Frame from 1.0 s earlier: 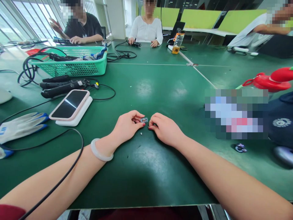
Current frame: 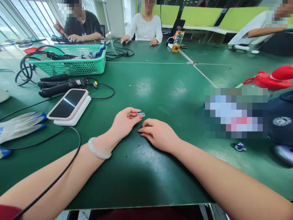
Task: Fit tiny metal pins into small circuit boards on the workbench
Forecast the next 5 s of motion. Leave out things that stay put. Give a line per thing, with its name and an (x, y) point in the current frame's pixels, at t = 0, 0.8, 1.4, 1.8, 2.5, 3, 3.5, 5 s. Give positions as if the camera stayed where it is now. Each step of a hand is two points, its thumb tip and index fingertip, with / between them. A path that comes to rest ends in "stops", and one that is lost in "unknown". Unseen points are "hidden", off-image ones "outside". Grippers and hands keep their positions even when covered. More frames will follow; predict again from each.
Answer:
small circuit board: (141, 115) (145, 118) (144, 117) (144, 117) (145, 121) (147, 123) (147, 119) (103, 104)
left hand: (144, 116)/(141, 112) (149, 123)/(143, 118) (148, 119)/(143, 116) (148, 120)/(144, 117) (149, 126)/(146, 119) (151, 128)/(147, 122) (148, 124)/(146, 118) (109, 105)/(110, 103)
right hand: (141, 134)/(138, 133) (150, 119)/(149, 121) (153, 126)/(153, 127) (153, 121)/(151, 125) (157, 121)/(157, 125) (152, 121)/(150, 124) (152, 121)/(149, 118) (155, 118)/(152, 120)

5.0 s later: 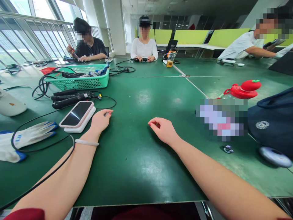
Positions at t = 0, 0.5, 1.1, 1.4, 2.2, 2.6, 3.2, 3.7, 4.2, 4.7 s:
small circuit board: (107, 114) (135, 124) (135, 124) (138, 127) (140, 125) (140, 126) (140, 126) (134, 122) (132, 120) (131, 121)
left hand: (111, 114)/(113, 113) (138, 124)/(140, 122) (137, 124)/(140, 121) (140, 129)/(144, 121) (142, 130)/(143, 117) (142, 130)/(144, 117) (140, 130)/(144, 119) (137, 124)/(140, 123) (137, 123)/(136, 119) (133, 124)/(136, 120)
right hand: (150, 124)/(149, 127) (144, 134)/(142, 129) (146, 130)/(147, 132) (147, 124)/(147, 127) (142, 123)/(144, 127) (142, 123)/(143, 126) (142, 126)/(143, 128) (143, 131)/(141, 132) (139, 132)/(140, 134) (142, 130)/(143, 133)

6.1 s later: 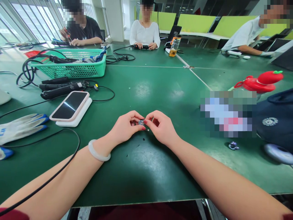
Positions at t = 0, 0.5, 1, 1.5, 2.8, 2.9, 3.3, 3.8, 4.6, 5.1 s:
small circuit board: (141, 123) (136, 116) (139, 120) (140, 122) stops
left hand: (146, 128)/(143, 121) (140, 119)/(138, 114) (141, 123)/(141, 117) (145, 126)/(144, 121) (147, 128)/(143, 123) (147, 126)/(143, 122) (147, 126)/(143, 122) (146, 123)/(142, 121) (146, 125)/(144, 120) (148, 127)/(144, 121)
right hand: (146, 121)/(147, 123) (141, 127)/(141, 128) (147, 121)/(144, 125) (146, 120)/(143, 123) (147, 121)/(148, 124) (147, 121)/(146, 123) (148, 123)/(146, 124) (148, 123)/(145, 123) (147, 126)/(147, 129) (152, 126)/(152, 127)

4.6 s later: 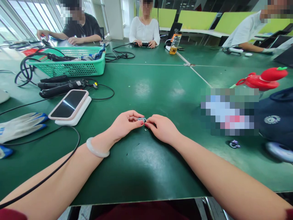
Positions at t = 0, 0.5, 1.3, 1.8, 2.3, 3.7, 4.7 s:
small circuit board: (141, 120) (142, 121) (144, 123) (143, 124) (143, 121) (101, 105) (133, 110)
tiny rectangular metal clip: (146, 129) (148, 122) hidden hidden hidden hidden hidden
left hand: (146, 123)/(143, 118) (147, 125)/(143, 119) (148, 129)/(144, 123) (148, 130)/(145, 124) (146, 124)/(147, 118) (107, 106)/(108, 103) (137, 109)/(138, 105)
right hand: (146, 124)/(146, 127) (152, 125)/(152, 125) (151, 119)/(150, 123) (149, 121)/(147, 125) (144, 124)/(147, 123) (146, 120)/(148, 128) (143, 126)/(141, 118)

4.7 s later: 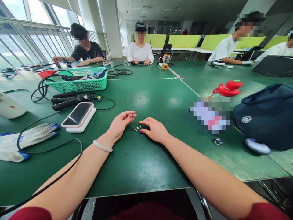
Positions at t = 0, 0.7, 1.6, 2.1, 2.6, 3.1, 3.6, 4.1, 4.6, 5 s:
small circuit board: (131, 116) (131, 119) (140, 124) (139, 124) (138, 124) (133, 121) (136, 123) stops
left hand: (134, 115)/(135, 113) (134, 117)/(135, 116) (141, 128)/(144, 120) (140, 128)/(144, 121) (141, 130)/(143, 120) (136, 124)/(138, 119) (137, 126)/(139, 120) (138, 126)/(137, 122) stops
right hand: (140, 130)/(139, 123) (137, 129)/(137, 130) (141, 123)/(143, 126) (141, 124)/(144, 128) (140, 124)/(142, 127) (141, 128)/(142, 130) (145, 126)/(145, 129) (147, 127)/(146, 131) (144, 133)/(142, 135) (146, 130)/(146, 133)

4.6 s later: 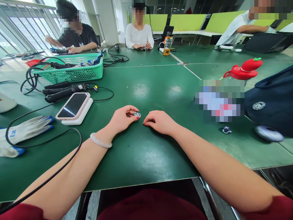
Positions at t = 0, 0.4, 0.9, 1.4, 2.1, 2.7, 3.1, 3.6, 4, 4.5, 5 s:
small circuit board: (137, 114) (138, 115) (138, 115) (140, 118) (142, 119) (140, 117) (140, 118) (140, 118) (136, 112) (135, 110) (137, 112)
left hand: (139, 117)/(138, 112) (139, 117)/(138, 113) (141, 119)/(137, 115) (143, 123)/(138, 117) (145, 124)/(139, 118) (142, 122)/(138, 117) (144, 124)/(138, 119) (144, 123)/(138, 117) (140, 115)/(135, 112) (139, 114)/(133, 110) (141, 116)/(134, 112)
right hand: (146, 124)/(144, 126) (148, 120)/(147, 123) (152, 120)/(151, 121) (146, 115)/(145, 119) (144, 116)/(146, 116) (148, 116)/(148, 119) (144, 116)/(142, 120) (144, 116)/(142, 118) (146, 114)/(144, 116) (134, 123)/(133, 120) (142, 112)/(142, 113)

